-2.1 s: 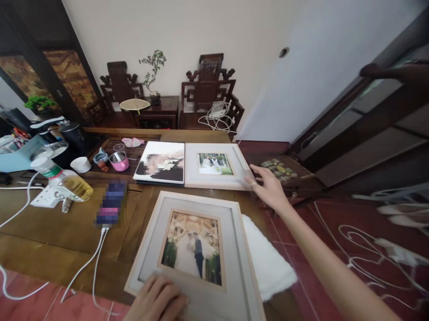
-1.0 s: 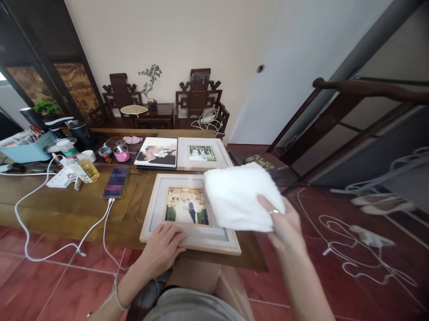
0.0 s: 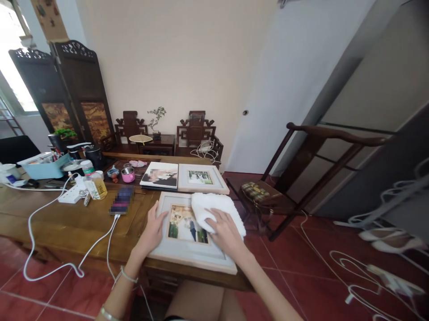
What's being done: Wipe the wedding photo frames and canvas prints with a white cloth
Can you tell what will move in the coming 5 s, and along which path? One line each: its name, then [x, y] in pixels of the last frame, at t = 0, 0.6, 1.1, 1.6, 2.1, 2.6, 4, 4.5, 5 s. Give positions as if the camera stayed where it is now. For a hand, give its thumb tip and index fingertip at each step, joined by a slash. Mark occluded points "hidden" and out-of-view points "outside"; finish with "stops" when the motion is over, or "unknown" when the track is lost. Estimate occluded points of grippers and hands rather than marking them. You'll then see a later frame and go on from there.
white cloth: [218, 212] [216, 204] [217, 202] [218, 228] [219, 223] [215, 207] [205, 236] [217, 217] [184, 197]
right hand: [215, 228]/[205, 223] [217, 220]/[203, 214] [217, 219]/[203, 212] [227, 253]/[206, 243] [219, 247]/[203, 238] [216, 224]/[204, 214] [200, 264]/[184, 257] [237, 239]/[215, 235] [188, 211]/[176, 210]

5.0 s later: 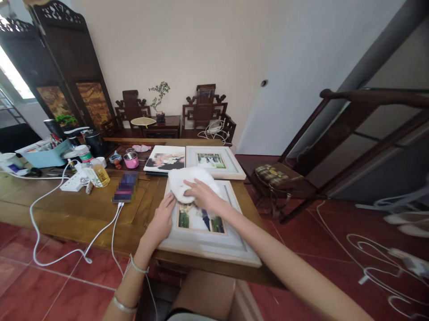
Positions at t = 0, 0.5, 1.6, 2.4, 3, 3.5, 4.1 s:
white cloth: [192, 184] [244, 217] [236, 205] [232, 212] [246, 246] [227, 189] [227, 200]
right hand: [197, 198]/[183, 197] [257, 247]/[225, 236] [243, 229]/[221, 218] [243, 238]/[218, 227] [259, 283]/[225, 269] [227, 207]/[211, 200] [233, 221]/[211, 210]

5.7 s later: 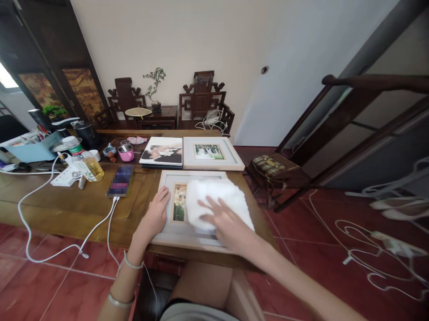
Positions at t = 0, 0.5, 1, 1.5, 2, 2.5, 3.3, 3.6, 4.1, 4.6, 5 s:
white cloth: [217, 205] [217, 216] [215, 172] [205, 237] [188, 193] [251, 221] [200, 178] [233, 181] [257, 179] [236, 202] [240, 212]
left hand: [162, 206]/[173, 193] [163, 206]/[173, 193] [162, 206]/[173, 193] [163, 205]/[174, 192] [167, 198]/[168, 183] [162, 206]/[178, 196] [163, 205]/[176, 195] stops
right hand: [223, 228]/[198, 219] [218, 243]/[196, 232] [222, 193]/[200, 184] [215, 271]/[185, 262] [185, 216]/[171, 211] [268, 252]/[241, 254] [203, 191]/[187, 188] [243, 197]/[218, 192] [260, 198]/[237, 190] [243, 224]/[218, 214] [246, 238]/[219, 222]

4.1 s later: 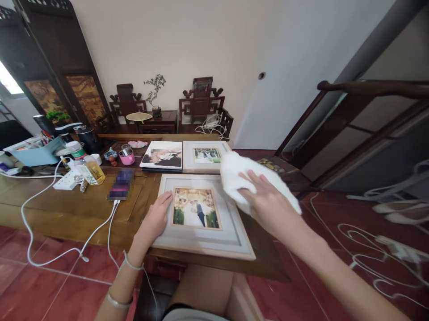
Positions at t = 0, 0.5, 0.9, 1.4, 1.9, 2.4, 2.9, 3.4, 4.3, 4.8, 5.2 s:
white cloth: [255, 183] [235, 205] [238, 215] [239, 219] [225, 189] [232, 244] [213, 183] [223, 225] [213, 214] [212, 224] [207, 199]
right hand: [258, 202]/[235, 193] [242, 227]/[218, 217] [245, 241]/[219, 225] [240, 242]/[216, 231] [223, 205]/[207, 192] [229, 285]/[206, 265] [219, 199]/[197, 191] [238, 250]/[202, 239] [217, 238]/[192, 229] [214, 251]/[191, 244] [212, 220]/[188, 212]

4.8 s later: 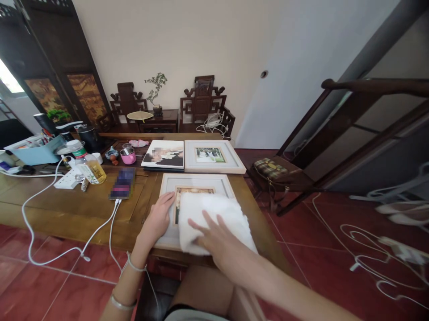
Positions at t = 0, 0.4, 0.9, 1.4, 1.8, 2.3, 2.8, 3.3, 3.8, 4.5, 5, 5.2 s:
white cloth: [214, 224] [210, 198] [198, 219] [226, 184] [187, 180] [246, 175] [249, 220] [229, 181] [239, 236] [236, 231] [221, 179] [222, 194]
left hand: [165, 210]/[178, 196] [166, 208]/[178, 195] [173, 204]/[175, 190] [166, 210]/[179, 198] [168, 210]/[183, 200] [166, 209]/[182, 201] [167, 208]/[180, 197] [166, 207]/[177, 195] [166, 207]/[178, 195] stops
right hand: [217, 252]/[193, 245] [214, 220]/[190, 212] [195, 243]/[182, 243] [248, 203]/[222, 195] [190, 192]/[175, 192] [250, 188]/[229, 183] [257, 245]/[226, 235] [230, 198]/[213, 187] [256, 274]/[216, 256] [251, 264]/[213, 252] [224, 199]/[204, 190] [228, 215]/[205, 208]

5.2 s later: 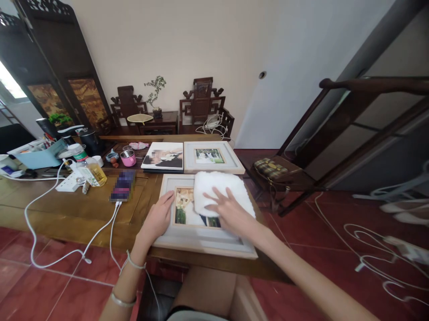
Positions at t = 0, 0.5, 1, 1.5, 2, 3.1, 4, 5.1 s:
white cloth: [221, 195] [220, 205] [227, 217] [203, 223] [232, 225] [185, 179] [245, 222] [221, 194]
right hand: [227, 216]/[204, 209] [234, 231]/[205, 222] [239, 241]/[208, 235] [204, 249]/[182, 243] [244, 257]/[214, 251] [189, 192]/[174, 190] [270, 238]/[237, 227] [224, 215]/[203, 203]

